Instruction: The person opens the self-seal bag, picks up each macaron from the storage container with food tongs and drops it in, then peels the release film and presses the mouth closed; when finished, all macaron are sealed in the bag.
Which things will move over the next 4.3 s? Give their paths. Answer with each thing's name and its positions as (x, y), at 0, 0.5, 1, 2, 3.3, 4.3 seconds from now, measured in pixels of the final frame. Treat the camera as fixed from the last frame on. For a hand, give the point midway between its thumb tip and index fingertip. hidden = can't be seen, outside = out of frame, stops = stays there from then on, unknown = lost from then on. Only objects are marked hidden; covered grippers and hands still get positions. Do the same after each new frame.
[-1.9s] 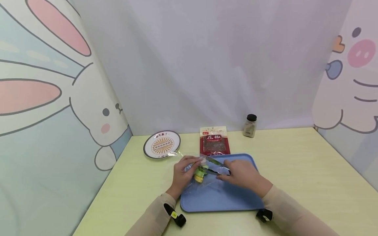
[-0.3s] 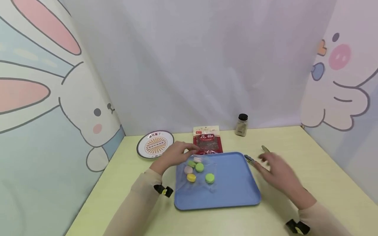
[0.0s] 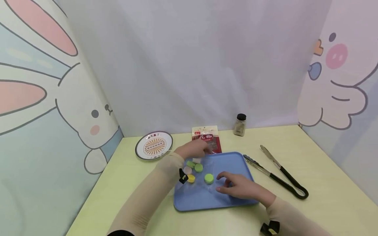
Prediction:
clear self-seal bag with macarons: (197, 174) (198, 175) (197, 175) (205, 161) (205, 158) hidden
left hand: (208, 156) (211, 165) (210, 161) (191, 142) (180, 135) unknown
right hand: (218, 187) (209, 194) (211, 192) (229, 163) (228, 127) unknown

